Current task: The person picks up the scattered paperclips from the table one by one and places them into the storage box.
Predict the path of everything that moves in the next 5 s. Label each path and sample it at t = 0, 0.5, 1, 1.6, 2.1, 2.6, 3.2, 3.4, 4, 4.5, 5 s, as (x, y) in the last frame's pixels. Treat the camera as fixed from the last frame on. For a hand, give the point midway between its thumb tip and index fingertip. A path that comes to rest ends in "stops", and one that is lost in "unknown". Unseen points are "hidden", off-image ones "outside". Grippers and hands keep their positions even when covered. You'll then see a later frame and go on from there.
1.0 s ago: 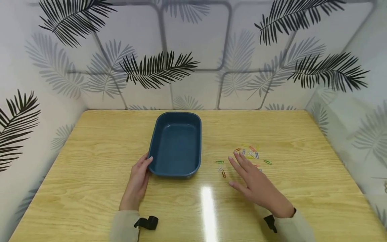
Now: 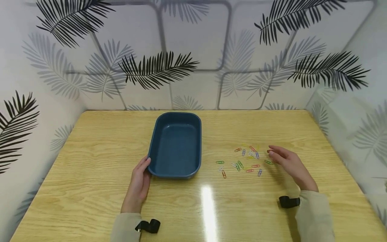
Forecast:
green paperclip: (268, 162) (267, 162) (269, 159) (266, 156) (246, 149) (221, 144) (199, 153) (194, 156) (193, 156) (191, 165) (191, 165)
right hand: (264, 146) (263, 157) (264, 156) (260, 152) (242, 145) (219, 143) (199, 149) (194, 152) (194, 153) (195, 151) (212, 149)

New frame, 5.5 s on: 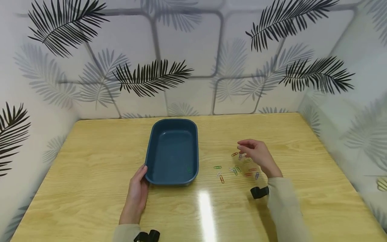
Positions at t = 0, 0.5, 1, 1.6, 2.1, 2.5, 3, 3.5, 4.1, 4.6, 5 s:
yellow paperclip: (254, 152) (254, 152) (253, 151) (253, 152) (247, 144) (236, 141) (220, 147) (216, 149) (199, 151) (190, 156) (191, 155)
right hand: (236, 142) (250, 144) (249, 149) (251, 151) (243, 140) (233, 137) (220, 142) (215, 143) (199, 145) (190, 150) (192, 150)

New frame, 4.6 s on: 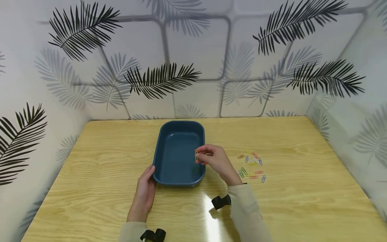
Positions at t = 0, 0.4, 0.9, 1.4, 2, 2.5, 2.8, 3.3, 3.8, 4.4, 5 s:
yellow paperclip: (197, 157) (197, 156) (197, 158) (190, 178) stops
right hand: (197, 151) (198, 151) (198, 151) (198, 152) (217, 148) (241, 146) (252, 145) (256, 153) (258, 157) (258, 157) (252, 154)

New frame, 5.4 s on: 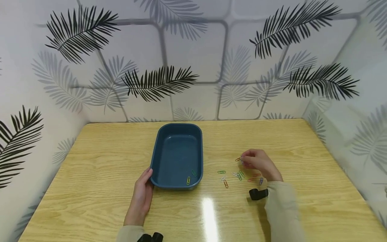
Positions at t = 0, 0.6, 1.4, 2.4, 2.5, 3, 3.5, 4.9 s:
blue paperclip: (242, 161) (223, 161) (201, 158) (199, 159) (191, 171) stops
right hand: (238, 155) (220, 154) (201, 152) (199, 151) (199, 151) (204, 151) (239, 145) (250, 156)

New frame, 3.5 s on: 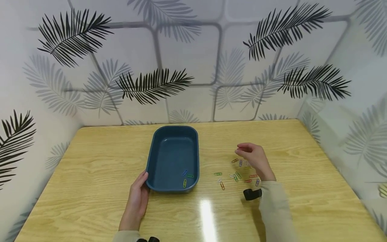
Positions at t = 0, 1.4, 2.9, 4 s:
pink paperclip: hidden (249, 160) (218, 160) (186, 167)
right hand: (235, 146) (246, 157) (217, 153) (187, 163)

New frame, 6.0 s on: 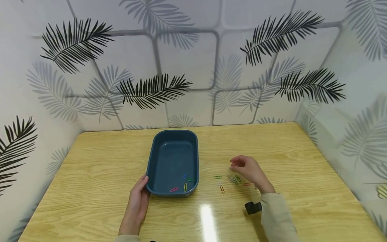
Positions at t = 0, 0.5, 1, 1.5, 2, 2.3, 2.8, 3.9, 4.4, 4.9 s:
green paperclip: (238, 179) (238, 179) (237, 177) (236, 175) (236, 174) (235, 175) (234, 174) (234, 169) (228, 167) (200, 153)
right hand: (229, 161) (234, 169) (233, 172) (234, 171) (233, 169) (233, 170) (232, 169) (232, 165) (225, 160) (200, 150)

